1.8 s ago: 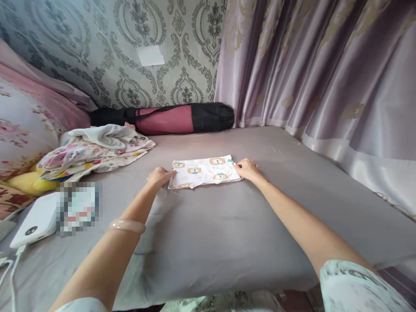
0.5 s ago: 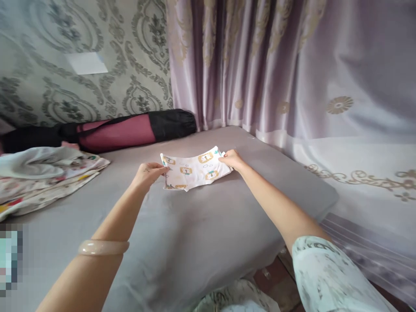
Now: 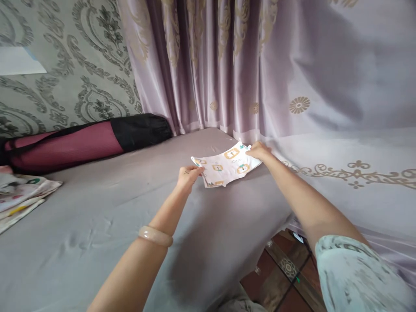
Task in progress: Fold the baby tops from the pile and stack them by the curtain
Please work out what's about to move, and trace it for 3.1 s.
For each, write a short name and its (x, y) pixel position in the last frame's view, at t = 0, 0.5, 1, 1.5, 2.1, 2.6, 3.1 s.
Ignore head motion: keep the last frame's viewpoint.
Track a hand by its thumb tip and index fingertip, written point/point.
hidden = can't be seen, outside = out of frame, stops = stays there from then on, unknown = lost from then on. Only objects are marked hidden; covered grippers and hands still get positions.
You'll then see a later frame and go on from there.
folded lion-print baby garment: (228, 166) (244, 164) stops
left hand: (204, 168)/(202, 173) (231, 166)/(228, 171) (227, 172)/(227, 175) (232, 171)/(227, 176) (234, 180)/(227, 175) (209, 191)/(210, 185) (187, 195)/(188, 190)
right hand: (247, 154)/(249, 154) (268, 146)/(266, 146) (266, 150)/(264, 150) (257, 151)/(257, 149) (250, 153)/(251, 151) (223, 168)/(217, 163) (221, 171)/(216, 166)

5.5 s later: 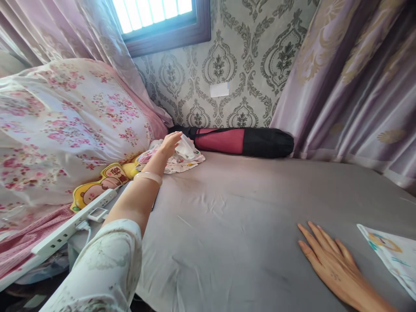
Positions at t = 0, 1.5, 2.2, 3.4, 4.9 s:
white long-sleeved baby top with bear: hidden (255, 191) (306, 229) (331, 247) (262, 169)
right hand: (302, 248)/(299, 228) (282, 179)/(279, 177) (298, 179)/(284, 181) (361, 227)/(356, 225) (302, 136)/(302, 139)

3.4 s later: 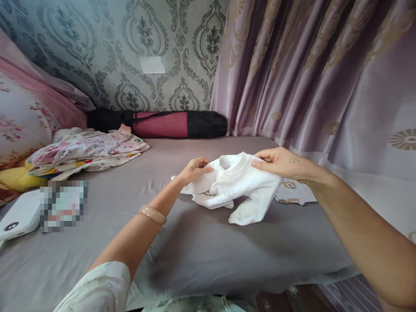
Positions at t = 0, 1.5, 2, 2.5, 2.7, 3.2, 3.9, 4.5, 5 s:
white long-sleeved baby top with bear: (234, 183) (196, 142) (201, 140) (200, 140) (201, 138) (204, 140) (199, 142) (198, 142) (189, 172)
right hand: (250, 166)/(250, 167) (222, 111)/(224, 115) (228, 108)/(229, 115) (226, 110)/(226, 119) (228, 107)/(228, 114) (232, 109)/(228, 113) (226, 112)/(228, 118) (228, 110)/(225, 114) (235, 114)/(235, 122)

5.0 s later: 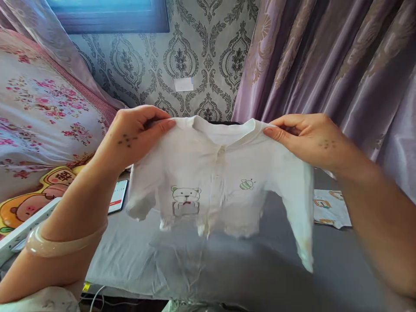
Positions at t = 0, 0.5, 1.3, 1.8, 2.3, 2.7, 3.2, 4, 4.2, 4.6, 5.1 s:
white long-sleeved baby top with bear: (218, 180) (217, 211) (214, 199) (214, 194) (214, 197) (214, 197) (217, 191) (214, 186) stops
left hand: (172, 127)/(173, 126) (199, 173)/(199, 176) (199, 164)/(197, 165) (199, 162)/(198, 164) (205, 163)/(204, 164) (204, 162)/(202, 164) (219, 164)/(220, 161) (238, 173)/(237, 169) (239, 174)/(238, 169) (232, 173)/(236, 171) (241, 176)/(239, 170)
right hand: (262, 132)/(261, 137) (237, 173)/(238, 177) (231, 168)/(232, 169) (229, 164)/(230, 166) (225, 164)/(225, 165) (226, 164)/(226, 164) (256, 175)/(260, 180) (274, 183)/(268, 185) (280, 189)/(274, 191) (239, 175)/(237, 171) (246, 178)/(244, 173)

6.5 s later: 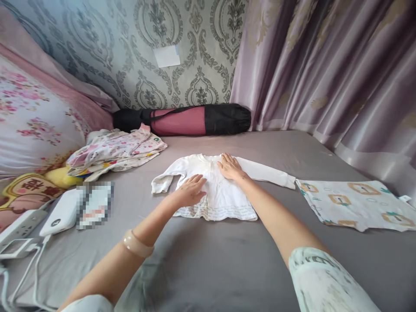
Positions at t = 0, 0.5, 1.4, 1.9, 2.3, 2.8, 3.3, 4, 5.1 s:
left hand: (204, 193)/(208, 182) (190, 195)/(194, 184) (155, 177)/(155, 175) (138, 178)/(142, 172) (151, 176)/(143, 179) (145, 167)/(142, 166) (157, 164)/(158, 161) (170, 169)/(169, 163) (191, 180)/(191, 171)
right hand: (219, 163)/(223, 156) (218, 159)/(221, 156) (189, 163)/(194, 156) unknown

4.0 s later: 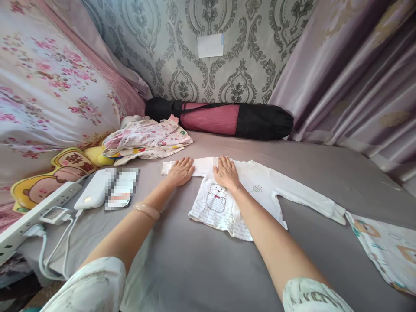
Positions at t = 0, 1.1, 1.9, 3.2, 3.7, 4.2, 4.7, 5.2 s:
left hand: (194, 167)/(193, 160) (214, 184)/(215, 174) (196, 204)/(188, 208) (198, 208)/(197, 201) (222, 198)/(221, 184) (220, 198)/(219, 182) (236, 239)/(231, 218) (234, 230)/(229, 224)

